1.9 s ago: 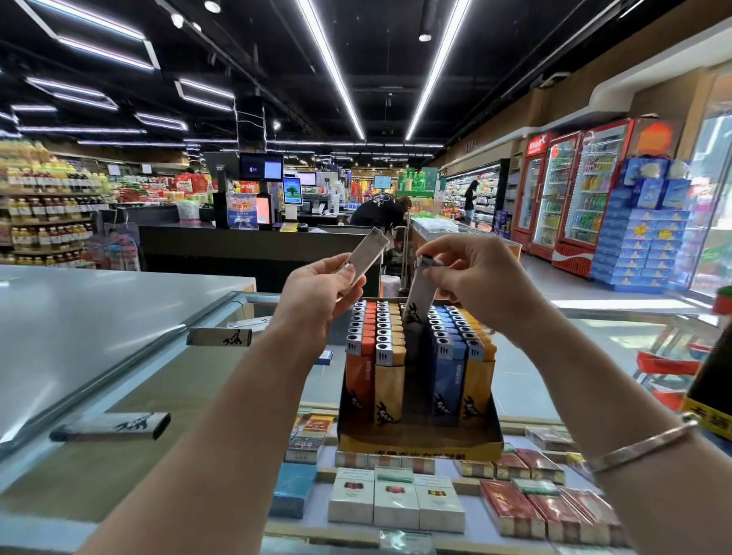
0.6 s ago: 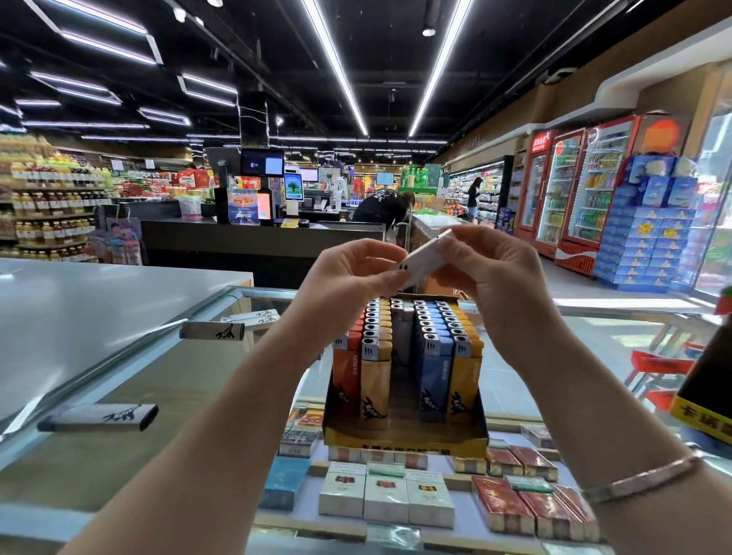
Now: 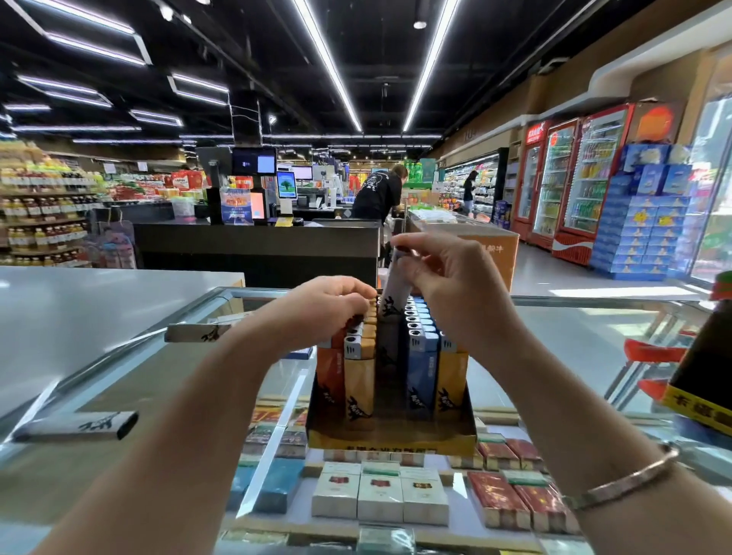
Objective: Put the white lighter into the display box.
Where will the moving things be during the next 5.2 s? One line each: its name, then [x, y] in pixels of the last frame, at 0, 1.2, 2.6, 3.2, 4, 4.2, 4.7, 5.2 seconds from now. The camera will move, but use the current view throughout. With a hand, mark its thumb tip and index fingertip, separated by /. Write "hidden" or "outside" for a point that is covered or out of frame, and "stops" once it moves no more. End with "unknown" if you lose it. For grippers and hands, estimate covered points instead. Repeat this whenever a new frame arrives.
white lighter: [396, 286] [388, 335] [364, 341] [364, 341] [364, 341] [364, 341] [364, 341] hidden
white lighter: [77, 426] [77, 426] [150, 391] hidden hidden hidden [258, 214] [339, 269]
white lighter: [197, 333] [197, 333] [197, 333] [197, 333] [221, 323] [239, 310] [339, 240] [360, 389]
blue lighter: [297, 352] [297, 352] [297, 352] [293, 353] [293, 305] [293, 291] [293, 248] [339, 285]
left hand: [370, 300]/[383, 303] [362, 295]/[388, 304] [152, 395]/[146, 403] [283, 355]/[290, 359] [199, 330]/[213, 307] [199, 332]/[207, 321] [316, 229]/[300, 200] [343, 292]/[371, 258]
right hand: [401, 256]/[390, 230] [392, 303]/[373, 306] [386, 298]/[368, 303] [385, 300]/[369, 309] [385, 302]/[368, 313] [384, 301]/[367, 314] [380, 295]/[367, 306] [386, 304]/[366, 296]

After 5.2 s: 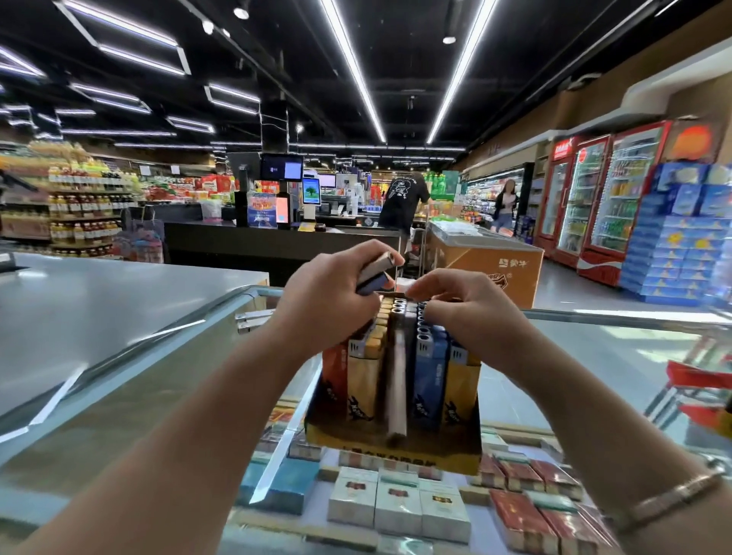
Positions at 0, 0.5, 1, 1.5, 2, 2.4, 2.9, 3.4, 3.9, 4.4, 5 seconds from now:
white lighter: [375, 268] [371, 264] [349, 235] [330, 235] [347, 254] [346, 257] [342, 261] [342, 261] [341, 259] [296, 235] [336, 244]
white lighter: [397, 387] [393, 552] [393, 552] [393, 552] [412, 501] [414, 307] [415, 294] [400, 349] [397, 357] stops
blue lighter: [373, 284] [373, 277] [354, 253] [347, 295] [356, 309] [351, 314] [347, 316] [349, 317] [347, 316] [345, 280] [415, 253]
left hand: [376, 292]/[405, 259] [370, 282]/[389, 253] [398, 246]/[382, 238] [390, 237]/[375, 234] [400, 258]/[388, 259] [391, 261]/[384, 266] [387, 266]/[378, 280] [388, 265]/[378, 279] [388, 257]/[378, 278] [351, 226]/[349, 236] [366, 233]/[369, 254]
right hand: [419, 306]/[399, 297] [363, 364]/[386, 353] [369, 345]/[373, 331] [342, 480]/[345, 465] [345, 462]/[336, 455] [438, 275]/[433, 265] [424, 267]/[413, 240] [400, 312]/[389, 307] [401, 317]/[394, 328] [370, 302]/[374, 274] [425, 231]/[422, 237]

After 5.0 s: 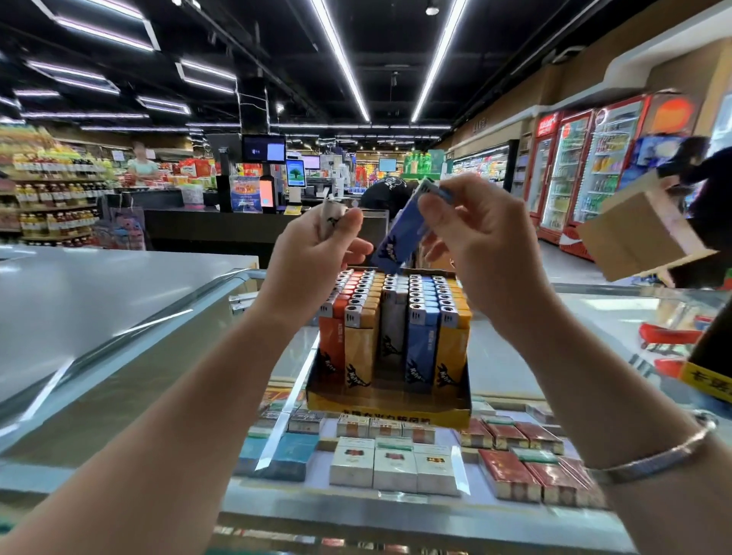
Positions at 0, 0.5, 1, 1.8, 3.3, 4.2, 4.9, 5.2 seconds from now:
white lighter: [331, 219] [359, 251] [358, 250] [355, 244] [400, 279] [395, 330] stops
blue lighter: [406, 227] [417, 305] [426, 347] [423, 357] stops
white lighter: [244, 306] [244, 306] [244, 306] [244, 306] hidden hidden hidden [277, 302]
left hand: [358, 208]/[361, 230] [385, 258]/[392, 267] [384, 258]/[395, 261] [378, 244]/[387, 258] [374, 283]/[374, 263] [373, 281]/[382, 279] [284, 309]/[291, 289] [281, 303]/[266, 285]
right hand: [415, 203]/[413, 209] [398, 276]/[397, 262] [401, 323]/[398, 312] [404, 338]/[403, 319] [404, 245]/[382, 224] [396, 292]/[381, 298] [403, 285]/[389, 290] [402, 284]/[389, 288]

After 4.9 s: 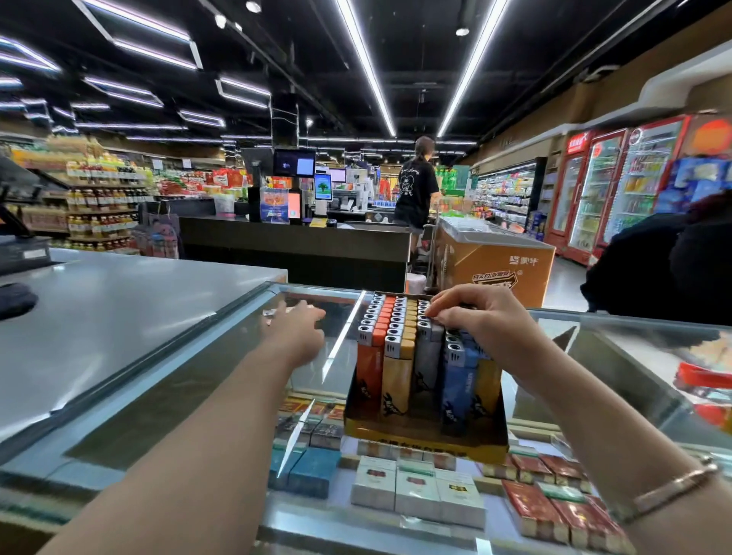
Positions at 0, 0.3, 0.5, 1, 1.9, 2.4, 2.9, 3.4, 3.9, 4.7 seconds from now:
white lighter: hidden [307, 317] [306, 316] [309, 326] [406, 262] [432, 273] [444, 299] [429, 352] [429, 365] [428, 370]
white lighter: [313, 319] [313, 319] [316, 309] [321, 322] [384, 229] [388, 252] [389, 279] [395, 275] [377, 267] [418, 271]
left hand: [314, 325]/[321, 306] [311, 319]/[297, 301] [306, 319]/[291, 308] [319, 328]/[286, 327] [393, 242]/[392, 238] [400, 238]/[397, 250] [395, 248]/[399, 279] [405, 252]/[407, 285] [390, 230]/[400, 264] [413, 243]/[405, 268]
right hand: [435, 313]/[422, 318] [434, 312]/[422, 316] [435, 312]/[422, 317] [435, 312]/[424, 320] [439, 300]/[430, 280] [436, 268]/[447, 259] [439, 268]/[442, 253] [416, 330]/[411, 314] [421, 332]/[415, 337] [411, 287]/[424, 272]

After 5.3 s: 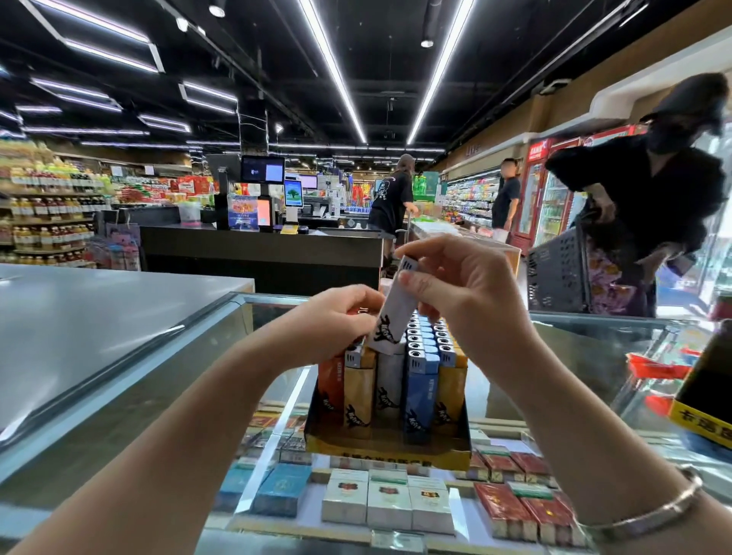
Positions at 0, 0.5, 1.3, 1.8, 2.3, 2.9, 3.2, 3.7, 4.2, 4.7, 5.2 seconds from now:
white lighter: [395, 304] [390, 362] [247, 356] stops
display box of lighters: [389, 391] [389, 391] [389, 391] [390, 388] [332, 376] [252, 355] stops
yellow lighter: hidden hidden hidden hidden hidden [365, 322] [361, 327] [356, 333] [347, 335] [334, 340] [289, 362]
left hand: [384, 319]/[396, 316] [379, 324]/[385, 334] [379, 313]/[395, 308] [355, 305]/[348, 289] [294, 296]/[300, 321] [230, 295]/[237, 301] [225, 295]/[238, 299] [222, 300]/[226, 293] stops
right hand: [396, 277]/[394, 259] [369, 331]/[365, 318] [398, 298]/[409, 300] [447, 357]/[444, 329] [379, 350]/[370, 335] [311, 328]/[283, 328] [351, 328]/[339, 312] [356, 346]/[347, 339] [366, 351]/[353, 351] [318, 319]/[317, 309] [286, 340]/[285, 328]

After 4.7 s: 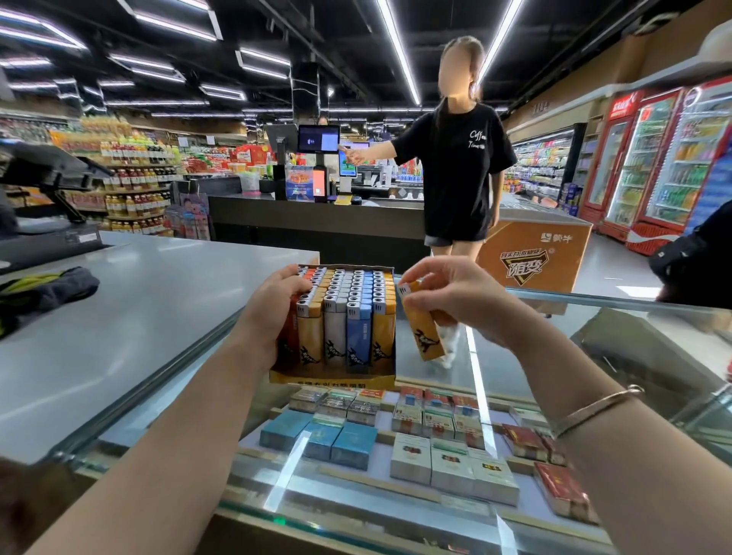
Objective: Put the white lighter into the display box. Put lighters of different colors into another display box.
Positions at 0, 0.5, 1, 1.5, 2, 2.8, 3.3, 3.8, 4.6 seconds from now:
yellow lighter: [421, 323] [383, 341] [383, 333] [378, 339] [378, 339] hidden hidden hidden hidden
empty yellow and black display box: outside outside outside outside outside outside outside [607, 341] [595, 344]
left hand: [308, 279]/[314, 270] [309, 277]/[310, 267] [310, 279]/[318, 274] [307, 281]/[307, 264] [363, 257]/[374, 233] outside [621, 336]/[619, 301] [531, 345]/[522, 304] [514, 346]/[519, 286]
right hand: [400, 300]/[399, 291] [372, 319]/[373, 308] [371, 319]/[373, 281] [365, 345]/[362, 283] [437, 277]/[442, 251] outside outside [661, 315]/[640, 296] outside

